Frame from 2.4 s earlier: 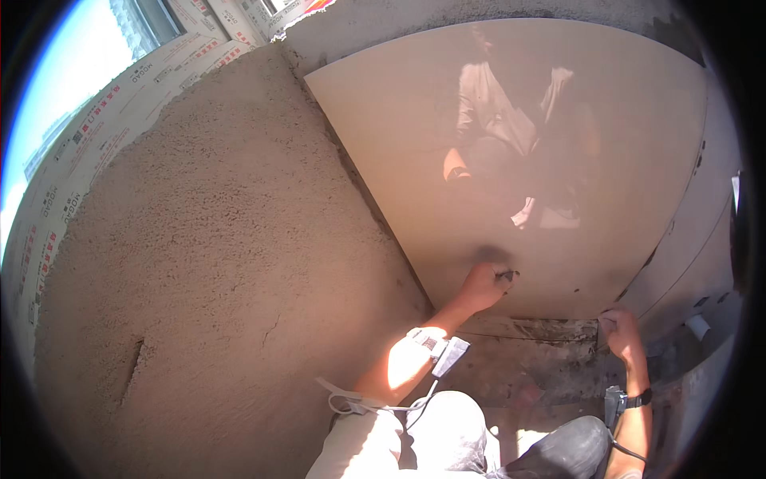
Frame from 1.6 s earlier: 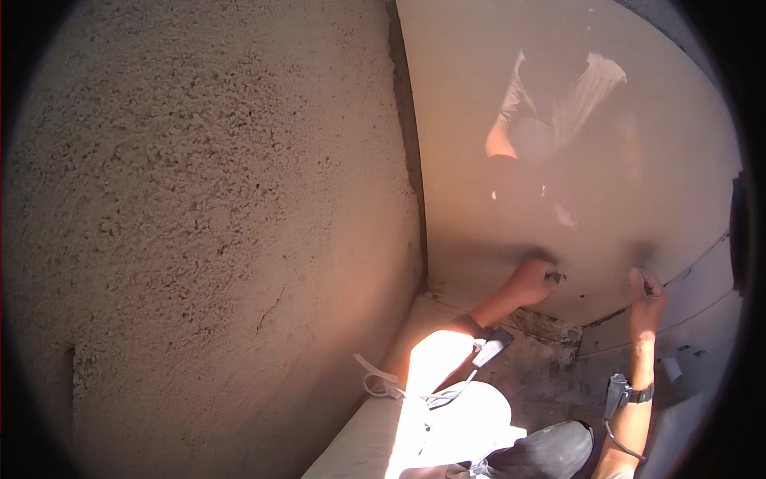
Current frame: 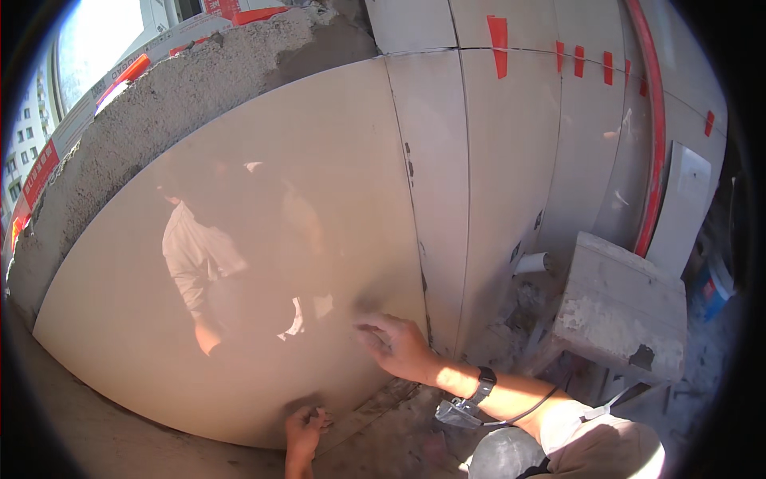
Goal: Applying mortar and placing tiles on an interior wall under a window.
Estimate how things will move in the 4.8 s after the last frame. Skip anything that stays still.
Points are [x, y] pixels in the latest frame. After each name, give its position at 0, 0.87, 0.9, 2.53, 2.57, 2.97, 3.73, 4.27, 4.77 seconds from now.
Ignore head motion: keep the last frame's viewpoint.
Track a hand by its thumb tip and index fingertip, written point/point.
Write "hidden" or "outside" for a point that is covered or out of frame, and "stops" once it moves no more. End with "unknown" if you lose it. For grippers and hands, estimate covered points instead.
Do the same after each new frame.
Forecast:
large beige ceramic tile: [257, 251] [257, 251] [257, 251] [128, 257] [124, 255] [136, 279] [150, 285] [126, 289] [166, 359]
small dark tile shims: [314, 414] [286, 378] [279, 380] hidden hidden hidden hidden hidden hidden
left hand: [320, 407]/[323, 411] [288, 362]/[295, 371] [284, 363]/[292, 374] [110, 271]/[121, 291] [109, 270]/[118, 288] [123, 311]/[126, 326] [130, 383]/[122, 344] [124, 386]/[110, 347] [99, 383]/[104, 400]
right hand: [364, 332]/[361, 319] [258, 249]/[250, 212] [250, 241]/[241, 203] [202, 198]/[200, 186] [202, 199]/[200, 187] [205, 230]/[203, 203] [213, 269]/[214, 233] [235, 249]/[284, 214] [389, 225]/[404, 268]

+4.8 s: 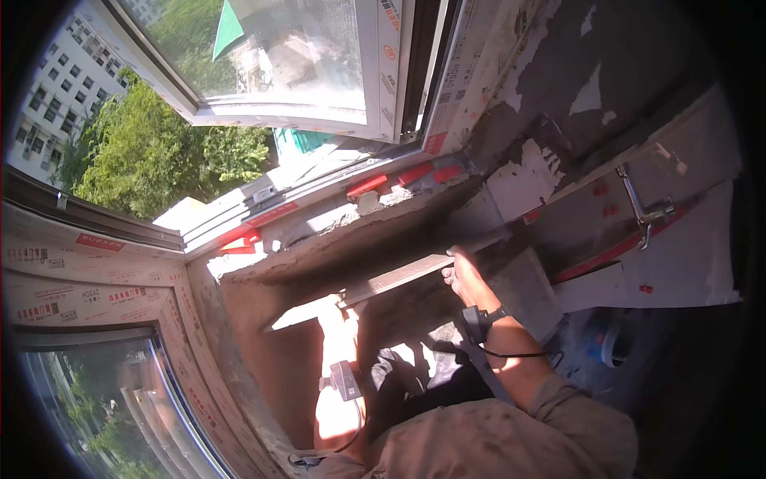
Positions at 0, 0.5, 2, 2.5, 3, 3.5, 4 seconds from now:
large beige ceramic tile: [377, 285] [394, 301] [399, 361] [395, 365] [396, 368] [402, 359] [405, 364]
brown rectangular tile offcut: hidden hidden hidden [383, 433] [400, 454] [407, 467] [404, 470]
left hand: [351, 301]/[345, 305] [340, 321]/[346, 317] [391, 440]/[380, 443] [379, 445]/[367, 448] [412, 472]/[409, 476] outside outside
right hand: [450, 246]/[447, 253] [458, 279]/[455, 281] [476, 354]/[473, 356] [475, 363]/[472, 363] [471, 368]/[469, 371] [469, 368]/[464, 371] [461, 371]/[456, 374]

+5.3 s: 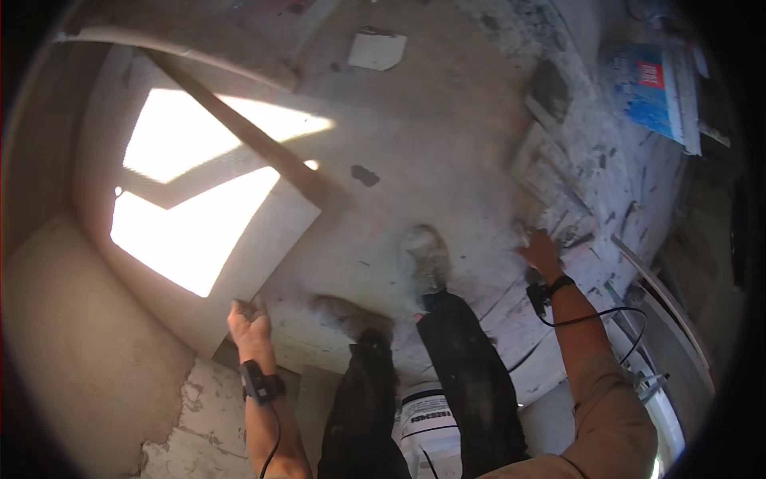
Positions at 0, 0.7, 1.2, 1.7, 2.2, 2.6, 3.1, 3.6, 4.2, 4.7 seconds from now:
large beige ceramic tile: [191, 198] [196, 210] [209, 207] [207, 211] [171, 196] stops
steel mortar trowel: hidden hidden hidden hidden hidden hidden hidden [708, 124] [715, 170] [693, 179]
short wooden stick: [523, 231] [345, 271] hidden hidden hidden hidden [278, 325] stops
left hand: [230, 293]/[238, 285] [243, 297]/[252, 287] [251, 287]/[261, 281] [254, 281]/[263, 273] [268, 295]/[277, 289] [265, 393]/[269, 390] [299, 425]/[302, 420] outside/[323, 477] [313, 471]/[314, 461] outside
right hand: [517, 246]/[530, 228] [364, 324]/[361, 320] [280, 351]/[278, 352] [271, 341]/[268, 338] [453, 273]/[457, 258] [563, 335]/[571, 316] [656, 263]/[658, 256] [708, 142]/[705, 140] [718, 190]/[714, 199] [690, 188]/[685, 188]

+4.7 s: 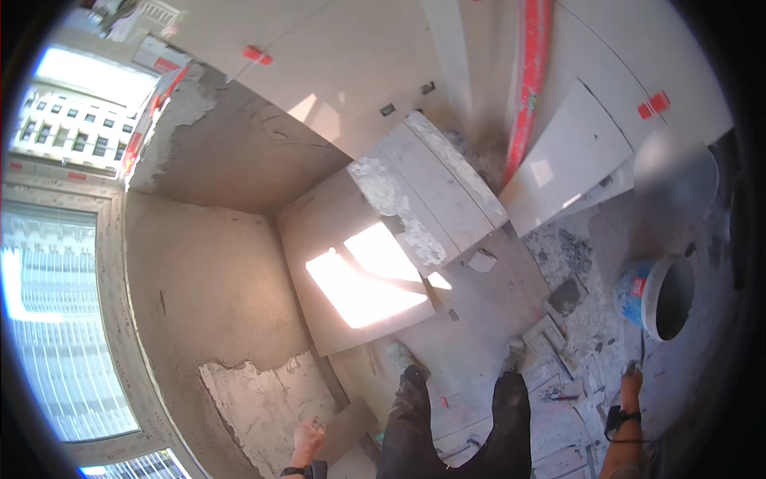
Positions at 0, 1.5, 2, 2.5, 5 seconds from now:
steel mortar trowel: [637, 354] [323, 143] [319, 156] [295, 135] [347, 153]
left hand: [320, 421]/[315, 414] [136, 289]/[124, 280] stops
right hand: [631, 361]/[632, 362] [323, 149]/[326, 149] [325, 167]/[326, 168] [302, 141]/[303, 141] [346, 175]/[356, 176]

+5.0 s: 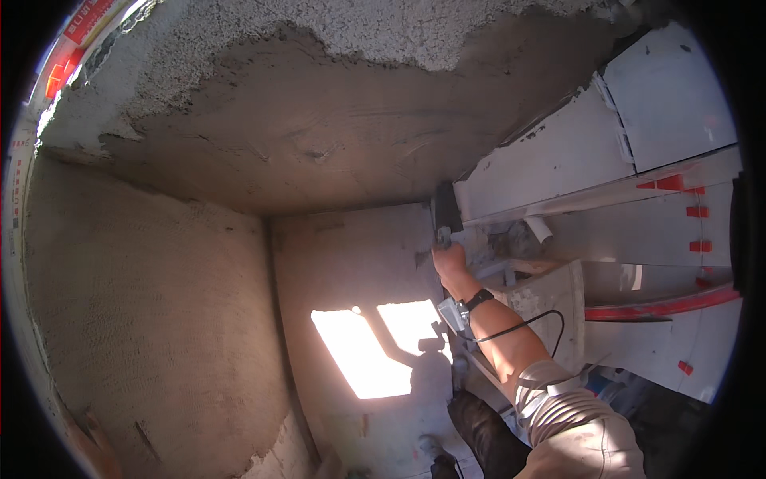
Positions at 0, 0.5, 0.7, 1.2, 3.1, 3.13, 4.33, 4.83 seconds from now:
steel mortar trowel: [445, 216] [461, 207] [473, 203] [505, 189] [587, 446] [591, 454] outside [612, 462]
left hand: [88, 415]/[52, 386] [90, 410]/[53, 377] [93, 408]/[55, 375] [92, 409]/[58, 373] [81, 401]/[54, 366] [92, 406]/[67, 370] outside/[484, 478] [536, 457]/[530, 457]
right hand: [433, 244]/[440, 246] [442, 244]/[451, 246] [454, 242]/[460, 246] [479, 247]/[483, 245] [565, 478]/[563, 474] outside outside outside/[600, 478]

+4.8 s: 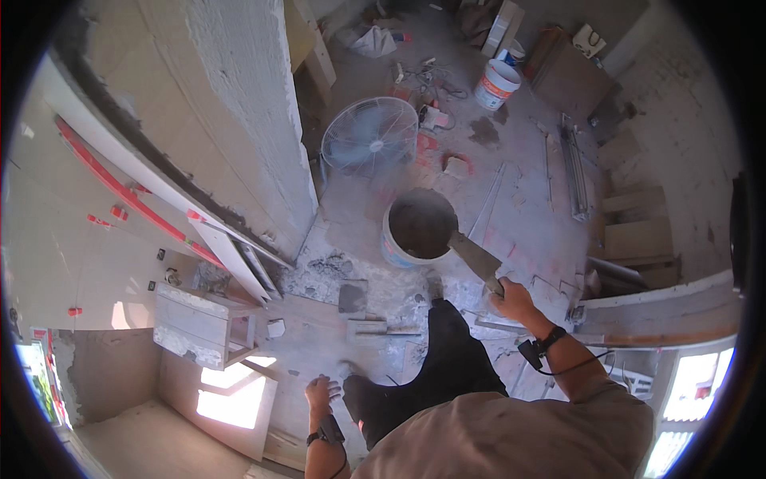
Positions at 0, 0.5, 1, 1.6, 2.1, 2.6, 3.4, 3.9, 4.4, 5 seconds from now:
steel mortar trowel: [479, 261] [423, 208] [424, 250] [424, 234] [422, 213] [432, 222] [415, 229] [417, 238] [415, 239] [432, 226]
left hand: [323, 374]/[330, 376] [398, 392]/[408, 399] [393, 380]/[397, 387] [390, 381]/[398, 386] [380, 360]/[386, 364] [378, 362]/[385, 366] [391, 391]/[398, 397] [390, 387]/[398, 392] [386, 380]/[395, 386] [384, 387]/[395, 394]
right hand: [492, 291]/[501, 286] [444, 203]/[443, 202] [429, 259]/[434, 260] [443, 242]/[441, 238] [445, 224]/[445, 222] [456, 236]/[457, 231] [425, 230]/[427, 231] [431, 241]/[434, 241] [428, 248]/[431, 247] [454, 240]/[456, 235]

